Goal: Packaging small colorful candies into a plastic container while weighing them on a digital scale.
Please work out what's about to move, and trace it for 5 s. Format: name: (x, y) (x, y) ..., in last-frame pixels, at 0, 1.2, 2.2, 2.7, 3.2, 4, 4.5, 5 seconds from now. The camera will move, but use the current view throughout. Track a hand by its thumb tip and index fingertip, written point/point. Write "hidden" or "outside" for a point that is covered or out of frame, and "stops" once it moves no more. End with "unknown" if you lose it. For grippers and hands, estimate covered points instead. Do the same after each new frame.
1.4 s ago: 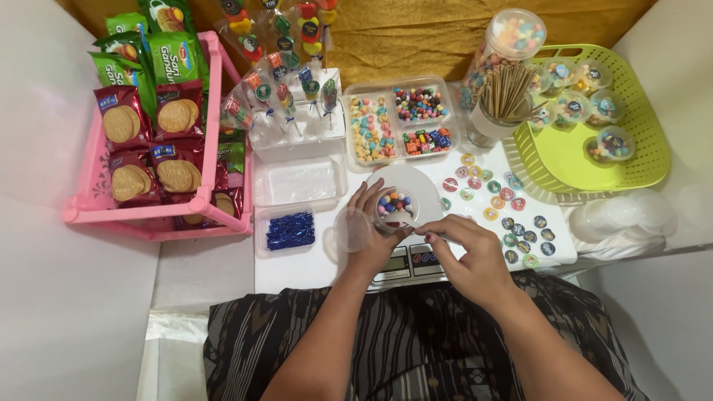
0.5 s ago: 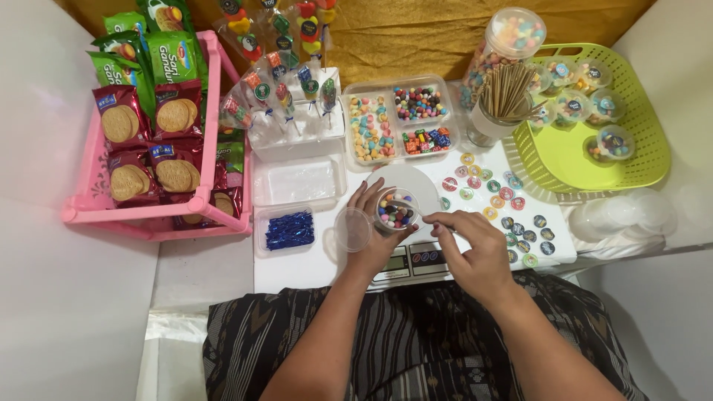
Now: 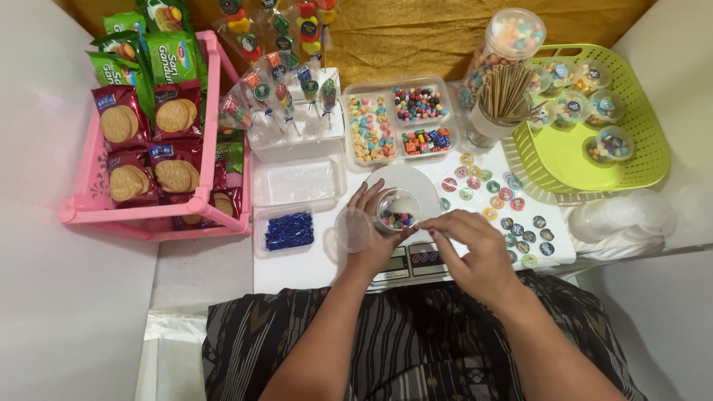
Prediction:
clear plastic spoon: (421, 225) (424, 231) (428, 221) (439, 227) (445, 230) (442, 233) (442, 233) (426, 232)
right hand: (435, 229)/(422, 227) (430, 236)/(418, 234) (438, 228)/(425, 222) (444, 229)/(430, 227) (447, 228)/(436, 231) (445, 230)/(433, 234) (444, 230)/(433, 236) (435, 228)/(424, 233)

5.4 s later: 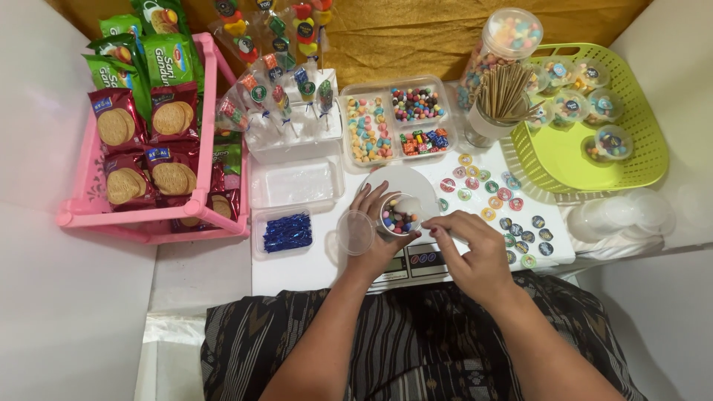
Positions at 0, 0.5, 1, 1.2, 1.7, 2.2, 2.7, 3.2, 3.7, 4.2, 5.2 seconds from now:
clear plastic spoon: (428, 224) (430, 227) (428, 234) (419, 233) (425, 235) (426, 234) (425, 224) (420, 232) (427, 235) (445, 213) (440, 107)
right hand: (437, 223)/(424, 226) (434, 227)/(423, 229) (434, 232)/(424, 231) (424, 237)/(414, 236) (434, 236)/(420, 235) (435, 234)/(423, 235) (434, 226)/(422, 225) (426, 234)/(414, 235) (436, 232)/(423, 237) (458, 212)/(439, 214) (442, 107)/(427, 102)

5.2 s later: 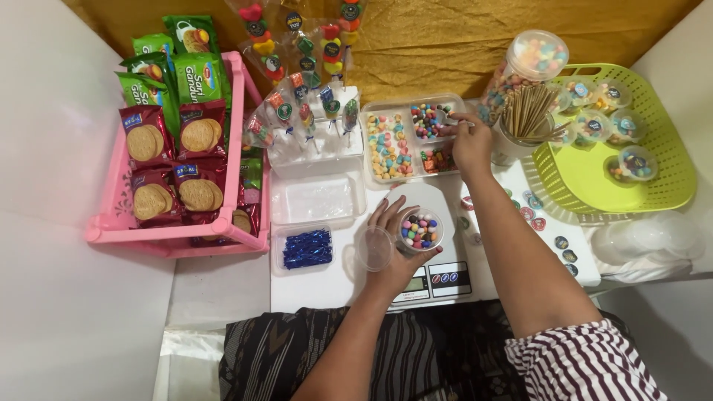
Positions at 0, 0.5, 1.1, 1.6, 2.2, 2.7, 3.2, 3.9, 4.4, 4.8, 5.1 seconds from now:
clear plastic spoon: (461, 124) (463, 125) (465, 172) (461, 229) (471, 251) (466, 249) (449, 259) (475, 262) (466, 254) stops
right hand: (464, 124)/(448, 119) (478, 131)/(471, 122) (495, 178)/(474, 166) (473, 233)/(453, 228) (482, 251)/(463, 253) (478, 248)/(459, 249) (459, 258)/(443, 261) (484, 258)/(464, 263) (476, 251)/(459, 258) stops

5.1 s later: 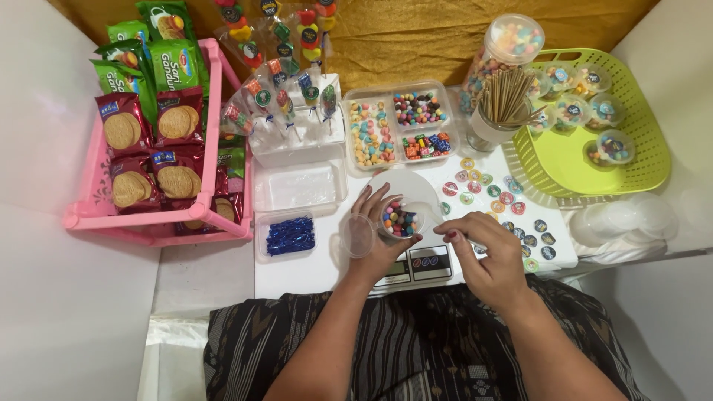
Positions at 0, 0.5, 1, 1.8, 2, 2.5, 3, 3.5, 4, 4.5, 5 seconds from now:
clear plastic spoon: (443, 229) (443, 233) (431, 238) (439, 244) (431, 242) (447, 230) (466, 201) (474, 183) stops
right hand: (454, 227)/(437, 233) (448, 231)/(434, 237) (442, 237)/(426, 241) (449, 240)/(431, 244) (439, 240)/(423, 243) (460, 228)/(442, 235) (505, 190)/(480, 199) (498, 190)/(482, 181) stops

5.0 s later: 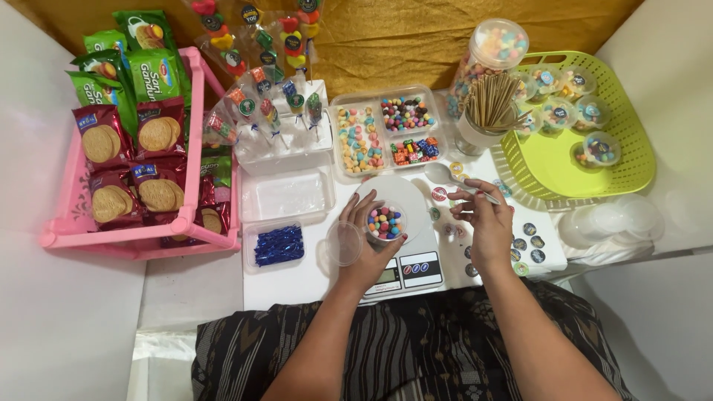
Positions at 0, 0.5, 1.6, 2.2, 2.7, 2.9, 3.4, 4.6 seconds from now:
clear plastic spoon: (460, 185) (425, 122) (435, 124) (426, 215) (408, 237) (414, 240) (426, 245) (424, 243)
right hand: (478, 193)/(465, 181) (429, 130)/(420, 117) (447, 129)/(440, 117) (442, 219)/(424, 204) (424, 245)/(404, 241) (429, 249)/(412, 246) (433, 249)/(417, 249) (434, 247)/(416, 250)

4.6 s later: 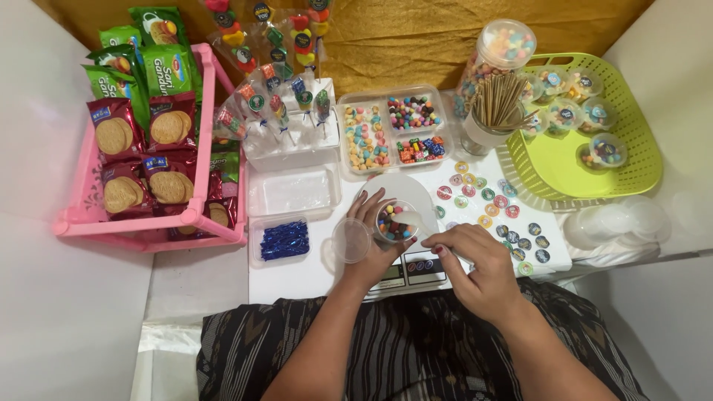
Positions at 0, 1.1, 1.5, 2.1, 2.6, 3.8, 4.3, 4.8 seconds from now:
clear plastic spoon: (430, 239) (417, 244) (416, 245) (431, 242) (420, 242) (426, 244) (422, 240) (413, 243)
right hand: (440, 244)/(422, 246) (424, 249)/(410, 249) (425, 251)/(410, 250) (437, 246)/(424, 246) (427, 247)/(413, 249) (435, 249)/(422, 250) (430, 244)/(415, 246) (419, 248)/(409, 251)

